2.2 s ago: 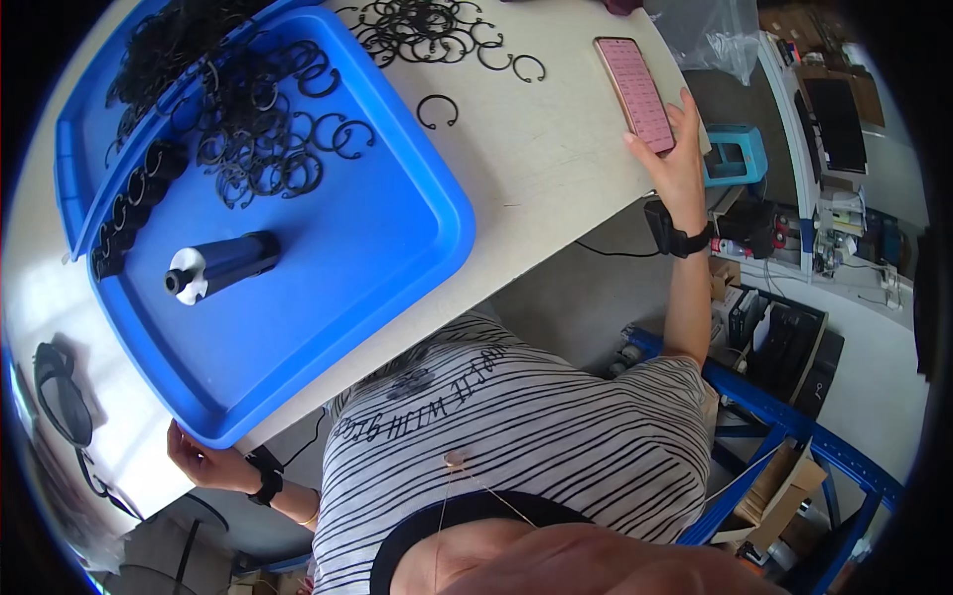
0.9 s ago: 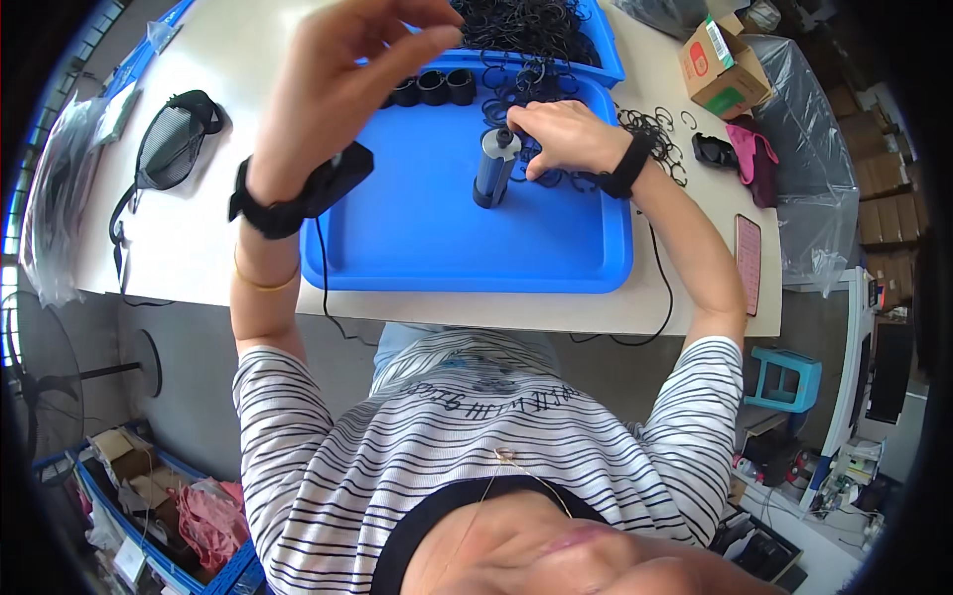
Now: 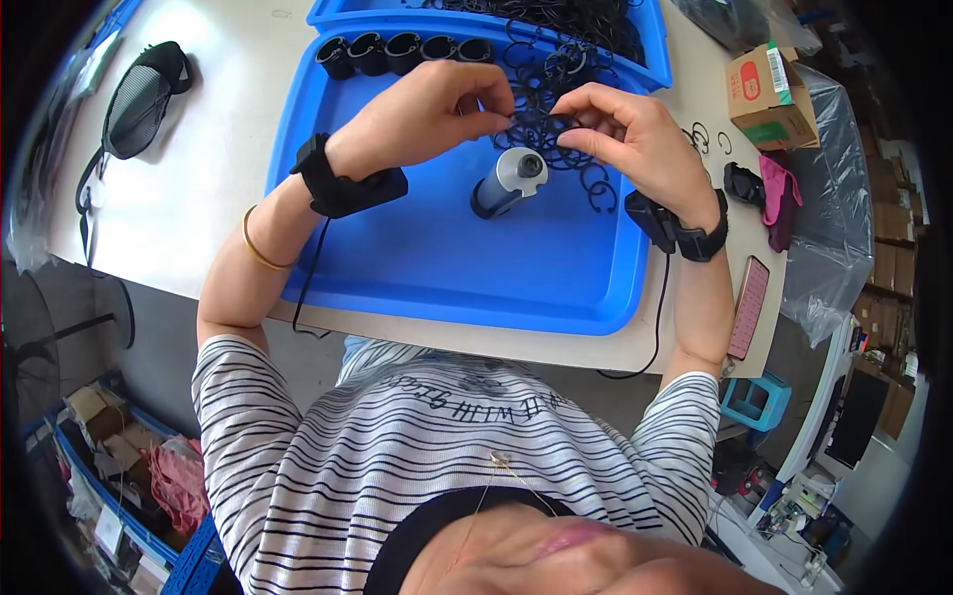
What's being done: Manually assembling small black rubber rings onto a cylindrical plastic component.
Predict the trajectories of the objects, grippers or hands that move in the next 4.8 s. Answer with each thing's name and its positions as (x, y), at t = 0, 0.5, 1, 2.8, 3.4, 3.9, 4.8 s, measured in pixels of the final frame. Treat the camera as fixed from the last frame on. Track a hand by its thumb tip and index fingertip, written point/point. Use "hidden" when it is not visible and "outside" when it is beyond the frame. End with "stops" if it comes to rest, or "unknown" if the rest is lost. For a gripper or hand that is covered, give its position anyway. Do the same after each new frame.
black C-shaped ring: (529, 119) (533, 109) (539, 124) (523, 173) (517, 161) (422, 139) (381, 131)
left hand: (500, 126)/(499, 117) (509, 101)/(509, 100) (522, 112)/(530, 104) (500, 207)/(574, 119) (482, 188)/(555, 107) (391, 174)/(444, 68) (351, 156)/(397, 46)
right hand: (563, 139)/(558, 113) (586, 130)/(575, 112) (566, 117)/(557, 118) (617, 110)/(597, 106) (594, 109)/(581, 110) (573, 93)/(546, 80) (560, 84)/(532, 74)

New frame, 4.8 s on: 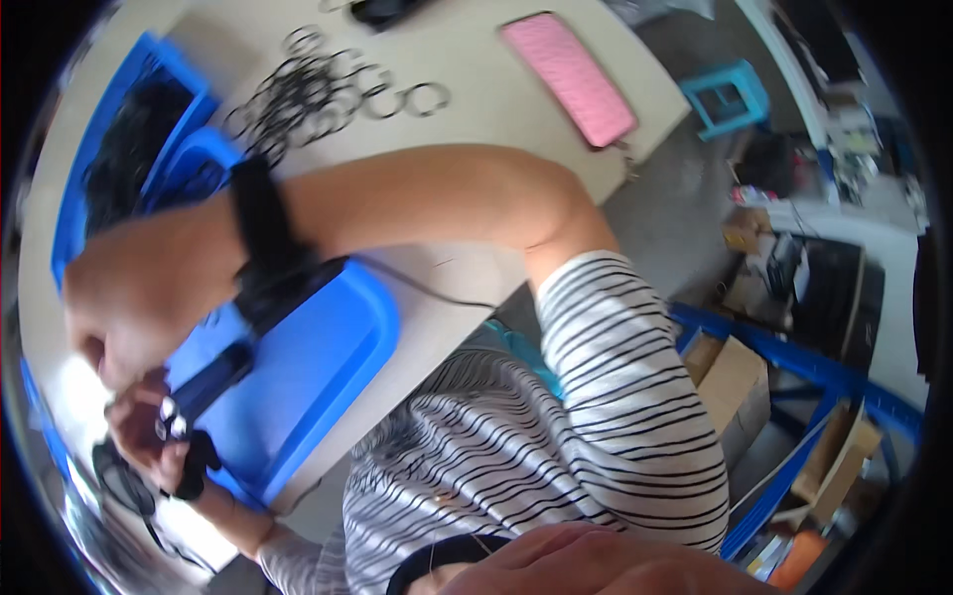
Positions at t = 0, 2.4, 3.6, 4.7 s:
black C-shaped ring: hidden hidden (163, 314) (154, 331)
left hand: (180, 452)/(121, 387) (176, 411)/(139, 346) (153, 339)/(160, 323) (152, 356)/(159, 324)
right hand: (119, 385)/(121, 372) (151, 357)/(152, 346) (176, 301)/(151, 288) (155, 323)/(155, 306)

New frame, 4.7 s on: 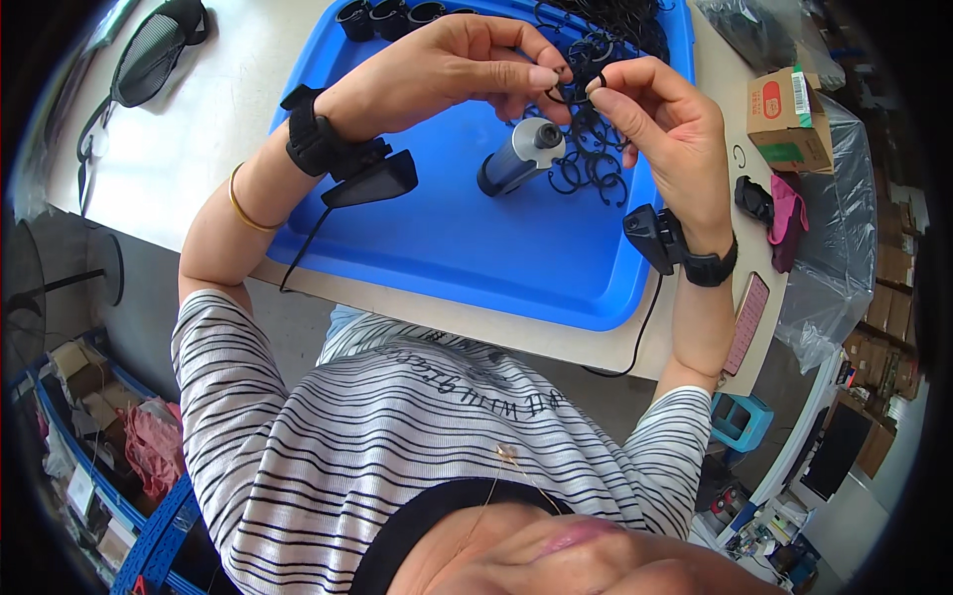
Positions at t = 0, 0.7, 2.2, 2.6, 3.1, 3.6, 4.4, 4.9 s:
black C-shaped ring: (567, 83) (569, 79) (538, 139) (535, 139) (533, 139) (531, 142) hidden hidden
left hand: (539, 78)/(561, 83) (557, 88)/(580, 35) (508, 180)/(595, 87) (504, 179)/(594, 88) (507, 183)/(592, 83) (501, 179)/(582, 90) (551, 95)/(569, 64) (530, 97)/(554, 70)
right hand: (593, 94)/(589, 85) (613, 95)/(599, 92) (605, 114)/(591, 101) (601, 116)/(587, 104) (603, 115)/(589, 107) (601, 117)/(588, 107) (591, 105)/(578, 74) (607, 88)/(581, 65)

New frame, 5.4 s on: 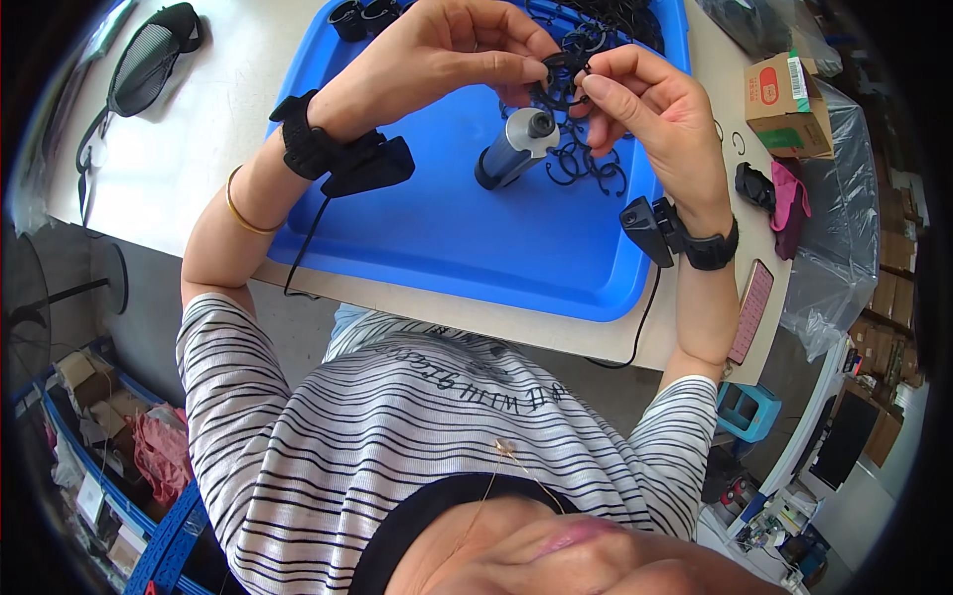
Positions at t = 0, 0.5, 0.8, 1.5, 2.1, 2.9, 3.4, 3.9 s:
black C-shaped ring: (560, 80) (554, 71) (540, 55) (539, 78) (530, 87) (532, 130) stops
left hand: (532, 61)/(545, 53) (526, 53)/(528, 60) (514, 61)/(526, 57) (553, 94)/(581, 40) (481, 133)/(573, 23) (486, 163)/(584, 99) (483, 161)/(580, 102) (491, 159)/(566, 87)
right hand: (592, 82)/(575, 75) (597, 75)/(583, 64) (652, 57)/(633, 33) (600, 67)/(589, 73) (604, 70)/(584, 69) (602, 76)/(582, 75) stops

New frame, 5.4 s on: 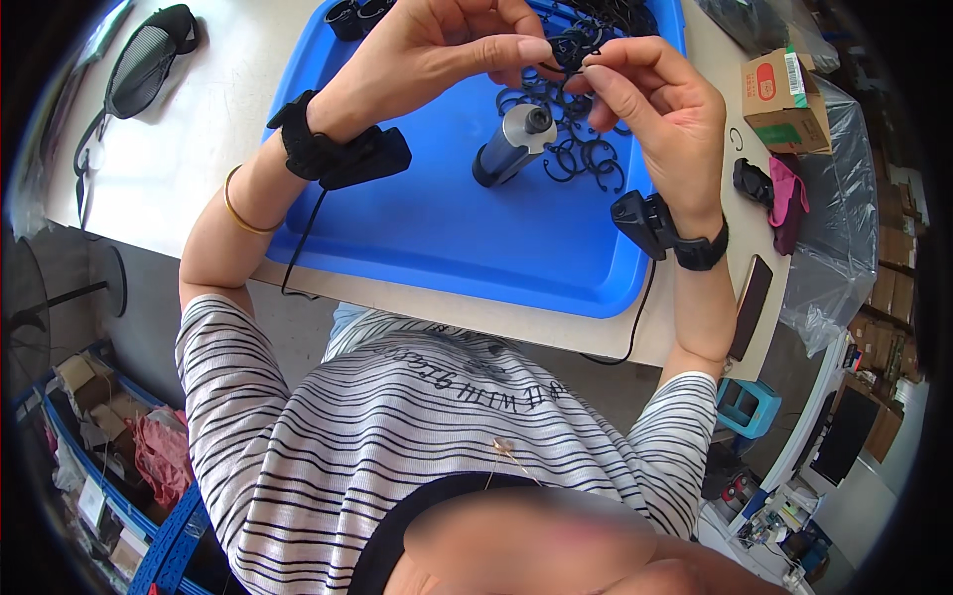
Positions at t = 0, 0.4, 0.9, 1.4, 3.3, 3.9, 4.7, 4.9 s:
black C-shaped ring: (560, 59) (556, 82) (532, 118) (529, 126) hidden hidden hidden hidden
left hand: (512, 74)/(528, 55) (514, 112)/(549, 57) (486, 157)/(565, 77) (479, 161)/(564, 96) (518, 30)/(571, 42) (542, 48)/(514, 105) (559, 49)/(514, 105) (560, 51)/(517, 104)
right hand: (597, 75)/(590, 60) (581, 96)/(590, 80) (632, 91)/(629, 65) (622, 90)/(618, 70) (610, 90)/(606, 70) (543, 151)/(521, 88) (543, 142)/(517, 92) (540, 147)/(527, 96)

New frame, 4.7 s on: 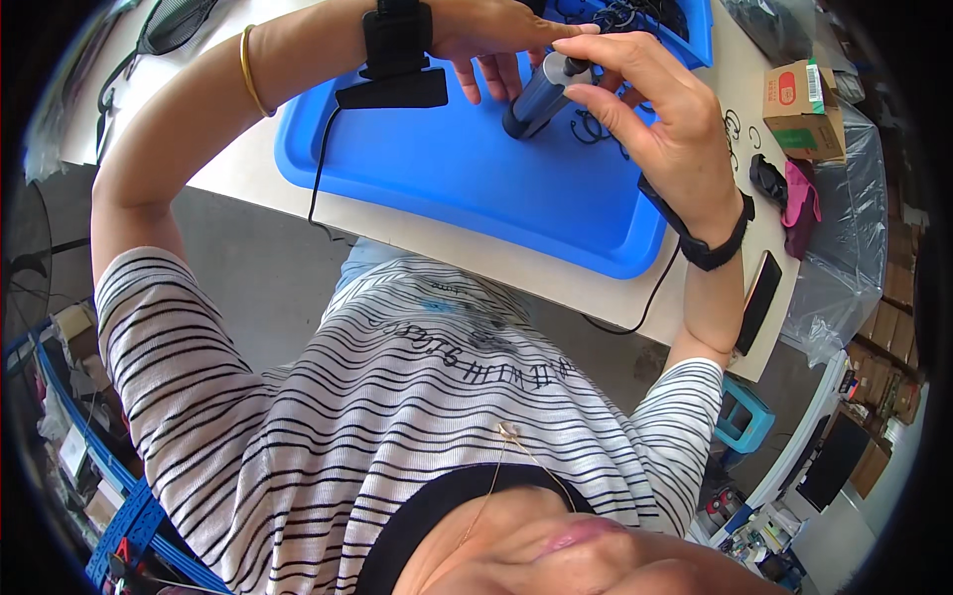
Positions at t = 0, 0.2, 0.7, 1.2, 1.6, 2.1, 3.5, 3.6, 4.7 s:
grey metal cylinder: (545, 95) (548, 96) (548, 96) (567, 95) (588, 119) (610, 65) (568, 96) (567, 97) (567, 111)
left hand: (596, 22)/(548, 74) (598, 24)/(551, 73) (603, 32)/(543, 83) (602, 36)/(543, 81) (522, 101)/(541, 78) (518, 54)/(546, 24) (536, 118)/(547, 58) (535, 119)/(546, 59) (525, 134)/(543, 73)
right hand: (578, 95)/(560, 45) (575, 100)/(568, 50) (566, 103)/(575, 57) (597, 109)/(598, 64) (607, 136)/(606, 96) (624, 96)/(626, 52) (575, 133)/(569, 55) (575, 135)/(568, 58) (578, 150)/(557, 69)

